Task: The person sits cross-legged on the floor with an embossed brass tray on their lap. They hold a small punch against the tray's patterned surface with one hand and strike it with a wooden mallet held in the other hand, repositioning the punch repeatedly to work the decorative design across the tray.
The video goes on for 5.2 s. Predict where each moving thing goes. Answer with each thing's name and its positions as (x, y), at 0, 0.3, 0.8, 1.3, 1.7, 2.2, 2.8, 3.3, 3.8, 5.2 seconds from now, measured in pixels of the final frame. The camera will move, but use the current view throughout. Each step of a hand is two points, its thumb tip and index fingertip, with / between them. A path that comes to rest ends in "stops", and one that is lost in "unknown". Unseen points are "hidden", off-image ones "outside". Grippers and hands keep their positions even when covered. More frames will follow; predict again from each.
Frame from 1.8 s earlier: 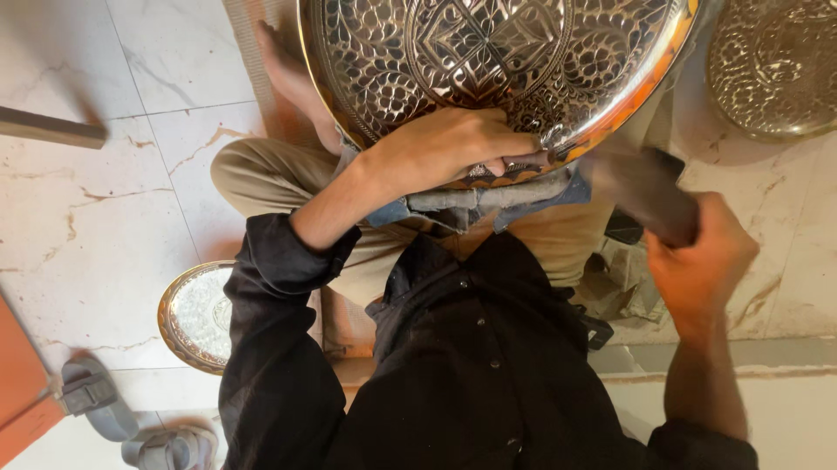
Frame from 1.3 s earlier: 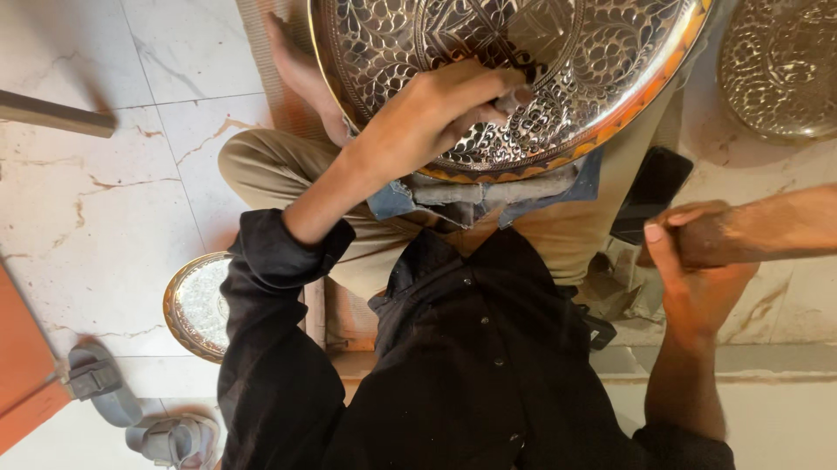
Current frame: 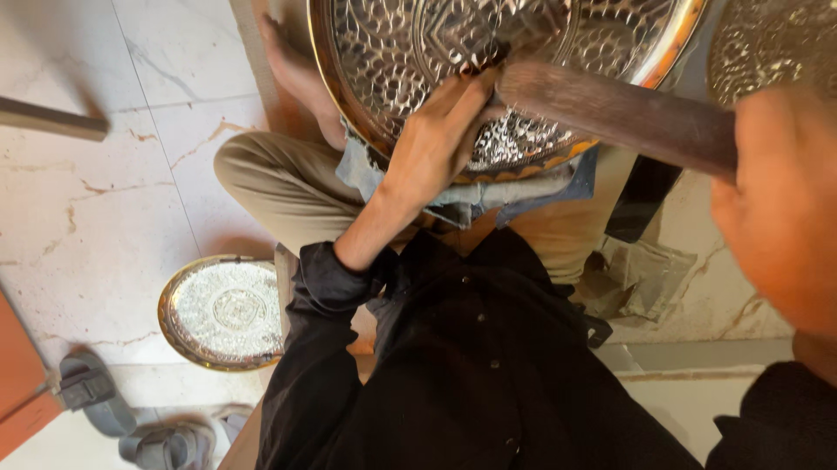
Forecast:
wooden mallet: (634, 117) (649, 114) (681, 96) (629, 103) (623, 101) (713, 104) (743, 92) (593, 92) (516, 76) (533, 77)
small metal punch: (497, 95) (497, 94) (504, 89) (498, 88) (494, 87) (488, 87) (418, 114) (451, 136) (449, 144) (451, 143)
left hand: (494, 110)/(496, 75) (493, 109)/(496, 75) (486, 113)/(492, 90) (489, 110)/(489, 93) (483, 111)/(486, 101) (483, 110)/(488, 74) (465, 120)/(442, 105) (472, 146)/(452, 125) (470, 149)/(452, 130) (468, 153)/(449, 131)
right hand: (718, 164)/(744, 152) (707, 156)/(746, 134) (706, 155)/(740, 145) (702, 146)/(731, 112) (699, 133)/(729, 112) (709, 164)/(720, 128) (727, 173)/(716, 160) (609, 131)/(618, 90) (602, 98)/(581, 46) (619, 93)/(592, 45)

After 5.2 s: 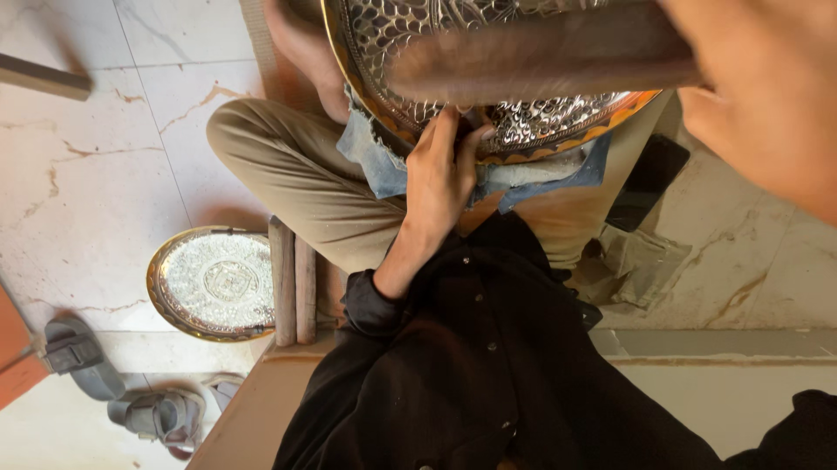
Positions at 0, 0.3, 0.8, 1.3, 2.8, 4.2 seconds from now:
wooden mallet: (562, 55) (577, 77) (560, 62) (568, 61) (563, 79) (569, 81)
small metal punch: (464, 121) (463, 126) (454, 144) (456, 112) (455, 122) (438, 132)
left hand: (481, 132)/(464, 108) (482, 130)/(465, 102) (472, 131)/(457, 108) (469, 131)/(456, 107) (468, 129)/(452, 96) (459, 128)/(444, 108)
right hand: (653, 77)/(630, 23) (685, 87)/(668, 44) (682, 105)/(663, 51) (667, 94)/(664, 31) (684, 85)/(664, 44) (691, 96)/(638, 45)

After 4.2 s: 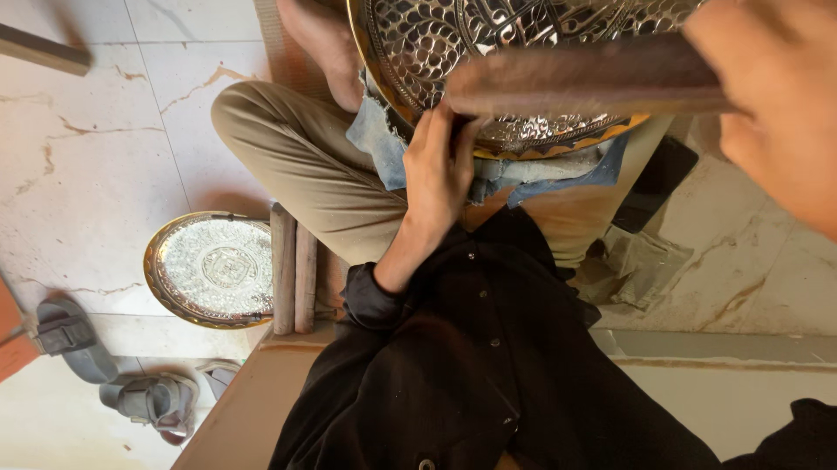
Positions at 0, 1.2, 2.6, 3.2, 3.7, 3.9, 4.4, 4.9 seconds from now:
wooden mallet: (602, 76) (584, 59) (588, 56) (596, 55) (618, 43) (622, 43) (634, 45) (601, 66)
small metal punch: (459, 123) (461, 115) (469, 106) (459, 110) (468, 90) (463, 87) (467, 90) (464, 107)
left hand: (480, 120)/(468, 98) (476, 117)/(465, 97) (475, 115)/(463, 84) (472, 114)/(457, 76) (469, 114)/(461, 75) stops
right hand: (729, 97)/(678, 42) (707, 79)/(665, 8) (700, 76)/(677, 7) (688, 83)/(682, 58) (703, 84)/(691, 5) (699, 74)/(695, 3) (683, 75)/(702, 18) (676, 80)/(689, 31)

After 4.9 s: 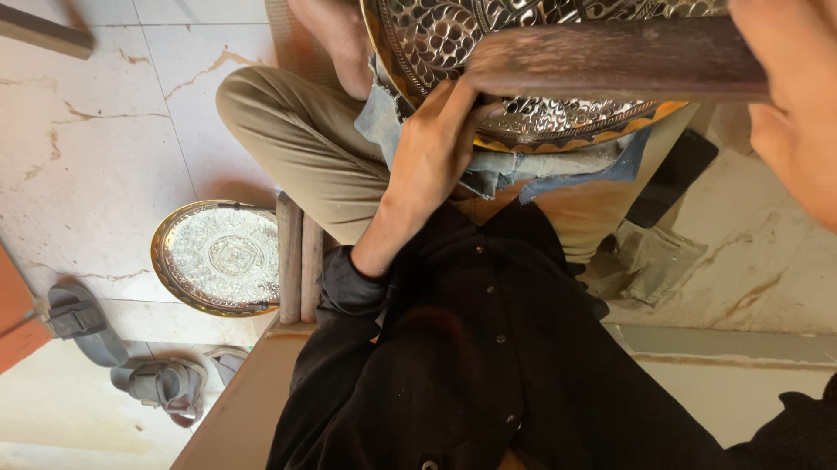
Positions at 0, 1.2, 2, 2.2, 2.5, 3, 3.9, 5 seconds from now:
wooden mallet: (628, 60) (628, 68) (637, 50) (635, 63) (653, 48) (627, 46) (633, 47) hidden
small metal punch: (484, 101) (494, 92) (490, 86) (494, 73) (494, 69) (487, 80) (487, 82) (490, 63)
left hand: (485, 109)/(485, 63) (492, 106)/(492, 61) (486, 103)/(485, 57) (490, 101)/(483, 54) (485, 99)/(483, 54) (487, 99)/(479, 56) (487, 97)/(484, 52) (490, 89)/(486, 47)
right hand: (707, 77)/(724, 25) (725, 87)/(730, 43) (727, 94)/(728, 37) (724, 97)/(728, 47) (719, 88)/(723, 51) (722, 69)/(714, 18) (719, 89)/(721, 33) (735, 106)/(728, 58)

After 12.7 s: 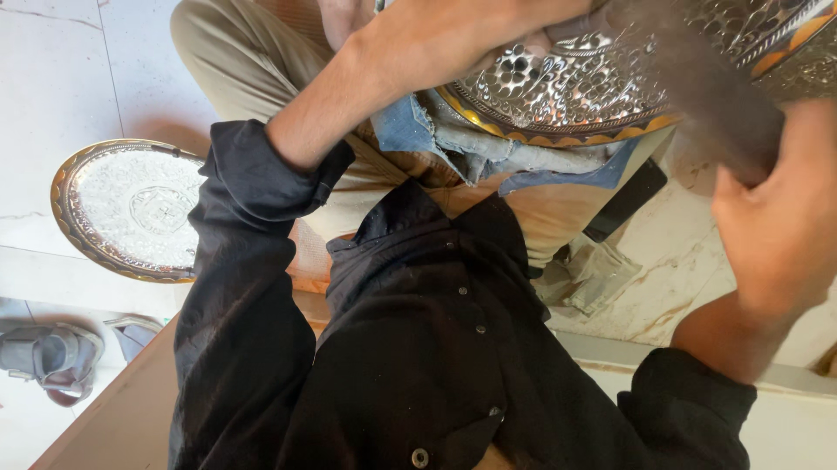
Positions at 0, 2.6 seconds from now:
wooden mallet: (713, 91) (749, 102)
right hand: (731, 157)/(766, 143) (743, 185)/(758, 169)

